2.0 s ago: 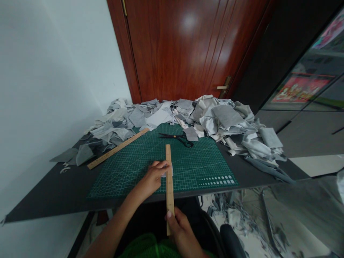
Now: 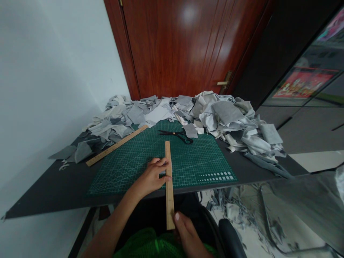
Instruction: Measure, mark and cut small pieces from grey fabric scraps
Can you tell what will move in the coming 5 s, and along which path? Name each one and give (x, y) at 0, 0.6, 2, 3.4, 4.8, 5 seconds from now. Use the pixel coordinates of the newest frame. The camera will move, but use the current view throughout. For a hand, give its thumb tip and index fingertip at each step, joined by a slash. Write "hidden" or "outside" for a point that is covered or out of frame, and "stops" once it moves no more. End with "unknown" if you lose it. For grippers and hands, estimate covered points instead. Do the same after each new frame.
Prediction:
pink tailor's chalk: hidden hidden (184, 215) (172, 160) stops
right hand: (176, 215)/(171, 226) (173, 213)/(175, 230) (181, 219)/(180, 213) (172, 157)/(172, 163) stops

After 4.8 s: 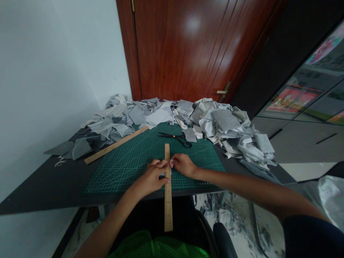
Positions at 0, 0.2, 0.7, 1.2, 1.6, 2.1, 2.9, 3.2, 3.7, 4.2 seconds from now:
short wooden ruler: (168, 185) (168, 185) (168, 185) (168, 185) (168, 185) (168, 184) (167, 186) (168, 185) (168, 186) (185, 171)
pink tailor's chalk: (171, 163) (172, 163) (172, 171) (172, 168) (172, 168) (172, 169) (180, 224) (181, 225) hidden hidden
left hand: (168, 180)/(175, 171) (168, 180)/(175, 170) (169, 180)/(172, 175) (168, 180)/(172, 173) (168, 180)/(172, 172) (168, 180)/(173, 172) (167, 180)/(173, 171) (167, 181)/(173, 171) (168, 179)/(173, 171) (174, 192)/(172, 173)
right hand: (172, 161)/(171, 166) (172, 160)/(171, 165) (173, 168)/(172, 174) (173, 164)/(172, 171) (173, 164)/(172, 170) (172, 166)/(172, 171) (183, 217)/(182, 226) (182, 224)/(176, 221) (170, 215)/(168, 229) (193, 206)/(190, 208)

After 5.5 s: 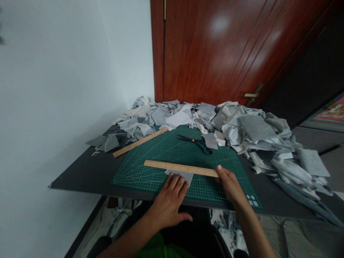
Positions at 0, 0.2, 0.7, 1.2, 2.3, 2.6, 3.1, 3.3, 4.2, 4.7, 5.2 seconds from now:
short wooden ruler: (182, 168) (179, 175) (175, 175) (174, 172) stops
left hand: (194, 221)/(190, 185) (192, 218)/(183, 200) (181, 194)/(187, 188) (184, 187)/(186, 176) stops
right hand: (217, 165)/(220, 180) (214, 169)/(220, 182) (200, 179)/(199, 174) (199, 172)/(196, 174) stops

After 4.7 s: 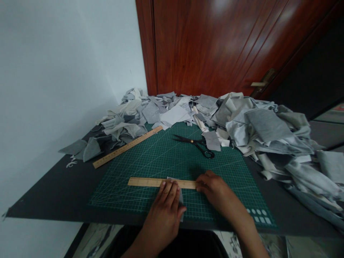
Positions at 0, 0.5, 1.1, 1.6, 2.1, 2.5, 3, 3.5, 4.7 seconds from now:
right hand: (201, 186)/(197, 189) (201, 186)/(197, 188) (203, 186)/(197, 190) (203, 186)/(197, 189) (202, 186)/(197, 188) (202, 185)/(197, 188) (202, 185)/(197, 189) (202, 185)/(197, 188) outside

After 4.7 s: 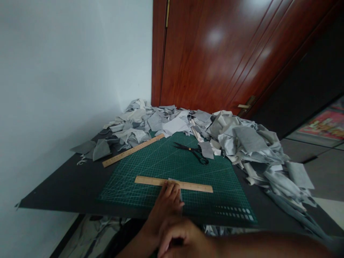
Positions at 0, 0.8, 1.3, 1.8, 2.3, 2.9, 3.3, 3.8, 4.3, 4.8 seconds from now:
pink tailor's chalk: hidden (170, 178) (180, 180) (192, 177) (188, 173) (183, 168) (179, 165) (182, 170) (182, 176) (180, 176)
left hand: (181, 202)/(182, 191) (182, 202)/(183, 190) (181, 201)/(184, 190) (184, 204)/(182, 190) (182, 208)/(181, 205) (179, 205)/(182, 200) (179, 205)/(183, 190) stops
right hand: (159, 246)/(161, 240) (171, 177)/(168, 181) (182, 179)/(178, 183) (192, 174)/(192, 177) (189, 192)/(188, 188) (190, 189)/(185, 184) (178, 167)/(178, 168) (180, 169)/(180, 171) (182, 176)/(182, 179) (181, 175)/(180, 179)

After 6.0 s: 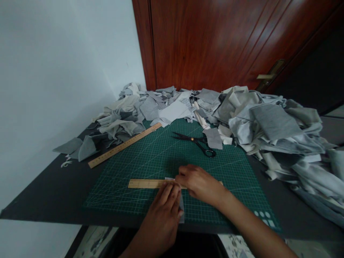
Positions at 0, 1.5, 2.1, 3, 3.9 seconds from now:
left hand: (177, 211)/(183, 192) (176, 208)/(183, 194) (173, 208)/(183, 196) (182, 211)/(179, 204) (189, 226)/(180, 200)
right hand: (187, 181)/(181, 186) (186, 191)/(188, 181) (190, 193)/(193, 182) (195, 191)/(194, 186) (195, 188)/(195, 183)

